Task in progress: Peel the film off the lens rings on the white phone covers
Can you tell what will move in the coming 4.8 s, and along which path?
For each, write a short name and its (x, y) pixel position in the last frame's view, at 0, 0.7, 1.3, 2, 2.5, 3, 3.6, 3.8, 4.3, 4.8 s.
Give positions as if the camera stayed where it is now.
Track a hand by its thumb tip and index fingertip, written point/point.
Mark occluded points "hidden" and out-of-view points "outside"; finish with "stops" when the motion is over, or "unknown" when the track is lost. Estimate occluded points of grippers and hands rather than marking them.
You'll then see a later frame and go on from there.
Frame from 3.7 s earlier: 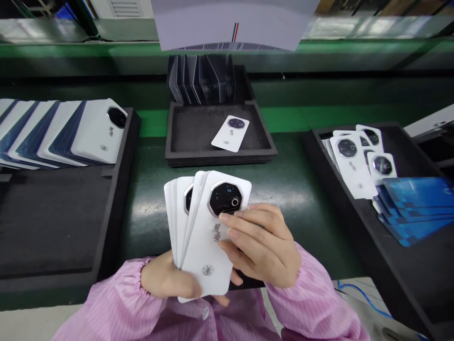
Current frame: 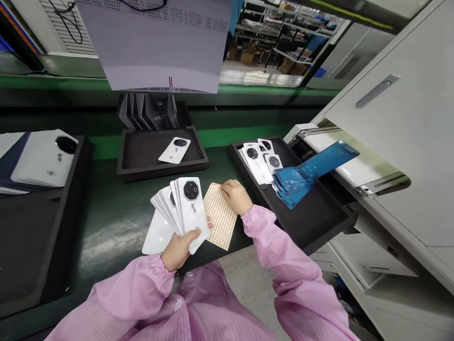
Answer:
fanned stack of white phone covers: (184, 212) (185, 214) (172, 214) (141, 228) (144, 229) (145, 230) (148, 231) (150, 231) (150, 232) (145, 230)
left hand: (205, 228)/(208, 215) (205, 231)/(208, 217) (189, 235)/(198, 218) (140, 255)/(166, 238) (142, 253)/(169, 241) (147, 253)/(167, 240) (150, 258)/(168, 245) (152, 260)/(168, 246) (153, 260)/(168, 245) (147, 256)/(166, 244)
right hand: (221, 188)/(219, 191) (223, 185)/(220, 189) (227, 179)/(226, 183) (151, 201)/(139, 203) (153, 212)/(141, 208) (153, 214)/(143, 208) (155, 214)/(143, 208) (155, 215)/(144, 208) (158, 212)/(144, 207) (158, 211)/(140, 207)

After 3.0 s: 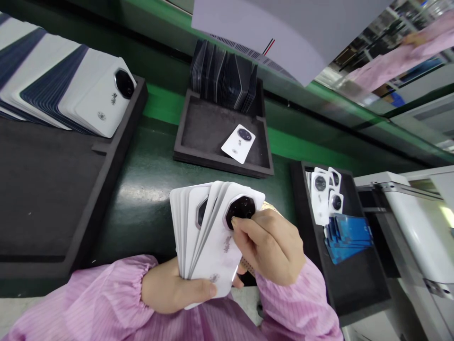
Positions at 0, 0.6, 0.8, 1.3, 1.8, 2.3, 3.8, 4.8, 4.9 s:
fanned stack of white phone covers: (211, 241) (212, 241) (213, 241) (212, 241) (210, 240) (209, 240) (214, 254) stops
left hand: (224, 287)/(247, 274) (221, 289)/(246, 281) (219, 290)/(245, 282) (219, 289)/(245, 280) (221, 289)/(243, 278) (221, 295)/(244, 278) (226, 317)/(246, 296) (224, 314)/(244, 290) (224, 314)/(246, 292)
right hand: (242, 235)/(233, 223) (242, 235)/(233, 222) (242, 237)/(233, 222) (238, 228)/(232, 220) (243, 230)/(232, 221) (243, 234)/(232, 226) (228, 267)/(239, 236) (233, 275)/(241, 237) (233, 274)/(242, 236)

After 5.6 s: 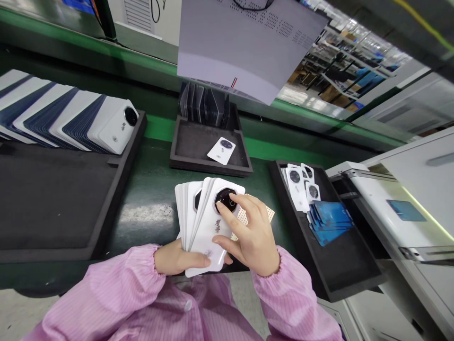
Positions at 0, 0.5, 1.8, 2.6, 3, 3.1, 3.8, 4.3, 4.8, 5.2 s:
fanned stack of white phone covers: (206, 224) (207, 225) (206, 221) (201, 214) (201, 214) (200, 214) (198, 212) (200, 217) stops
clear lens film: hidden hidden hidden (223, 231) (237, 216) (243, 211) (237, 223) (258, 210) (222, 193) (223, 193)
left hand: (213, 264)/(230, 254) (213, 265)/(231, 254) (210, 261)/(229, 246) (212, 246)/(222, 232) (214, 244)/(225, 233) (212, 243)/(224, 230) (209, 246)/(226, 228) (209, 254)/(228, 231) (208, 260)/(228, 241) (209, 259)/(228, 241)
right hand: (214, 237)/(218, 205) (214, 238)/(219, 206) (235, 246)/(239, 221) (221, 236)/(229, 226) (239, 226)/(240, 216) (254, 224)/(255, 217) (252, 242)/(250, 231) (270, 217)/(265, 218) (229, 185)/(229, 191) (233, 182)/(234, 189)

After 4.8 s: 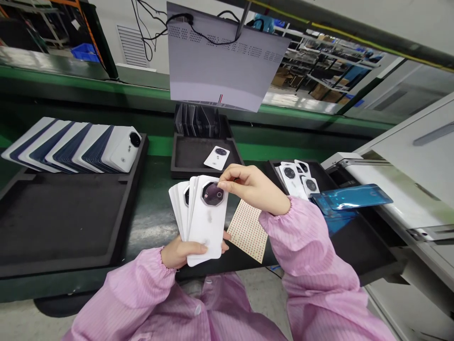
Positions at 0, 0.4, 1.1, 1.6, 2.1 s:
right hand: (218, 185)/(220, 190) (221, 182)/(224, 188) (217, 187)/(221, 191) (206, 201)/(211, 171) (216, 187)/(212, 183)

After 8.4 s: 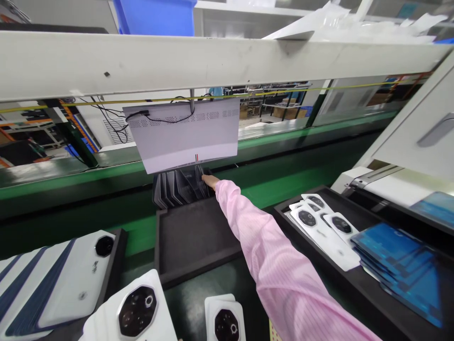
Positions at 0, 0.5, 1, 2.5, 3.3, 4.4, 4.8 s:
right hand: (199, 178)/(201, 178) (200, 183)/(202, 182) (197, 221)/(195, 207) outside outside outside outside

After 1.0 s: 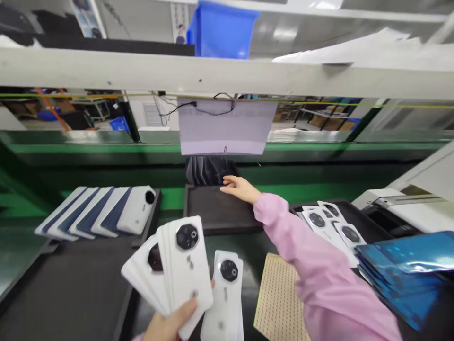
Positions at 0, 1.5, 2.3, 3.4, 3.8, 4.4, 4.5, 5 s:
fanned stack of white phone covers: hidden (213, 301) (213, 303) (214, 311) stops
clear lens film: hidden (233, 271) (233, 281) (227, 302) stops
right hand: (220, 192)/(219, 182) (255, 289)/(258, 264) (237, 269)/(238, 266) (242, 331)/(239, 336) (241, 330)/(238, 335) (244, 329)/(236, 330) stops

